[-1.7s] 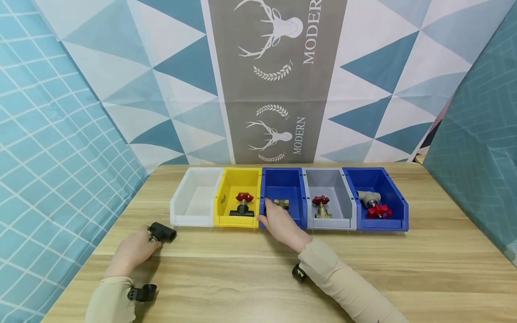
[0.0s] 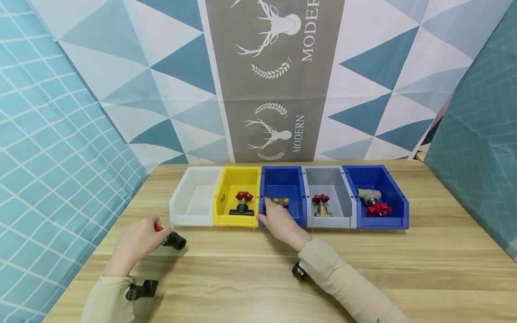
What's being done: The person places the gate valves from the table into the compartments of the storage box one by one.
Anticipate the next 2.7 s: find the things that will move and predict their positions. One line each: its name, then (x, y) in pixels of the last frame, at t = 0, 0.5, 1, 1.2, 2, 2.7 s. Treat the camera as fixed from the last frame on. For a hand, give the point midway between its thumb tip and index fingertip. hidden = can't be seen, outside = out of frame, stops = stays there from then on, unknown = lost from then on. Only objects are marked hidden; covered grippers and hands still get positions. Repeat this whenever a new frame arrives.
black gate valve with red handwheel: (170, 239) (175, 222) (184, 206) (188, 201) (198, 199) (200, 202)
left hand: (155, 232) (165, 217) (177, 208) (180, 203) (190, 202) (195, 207)

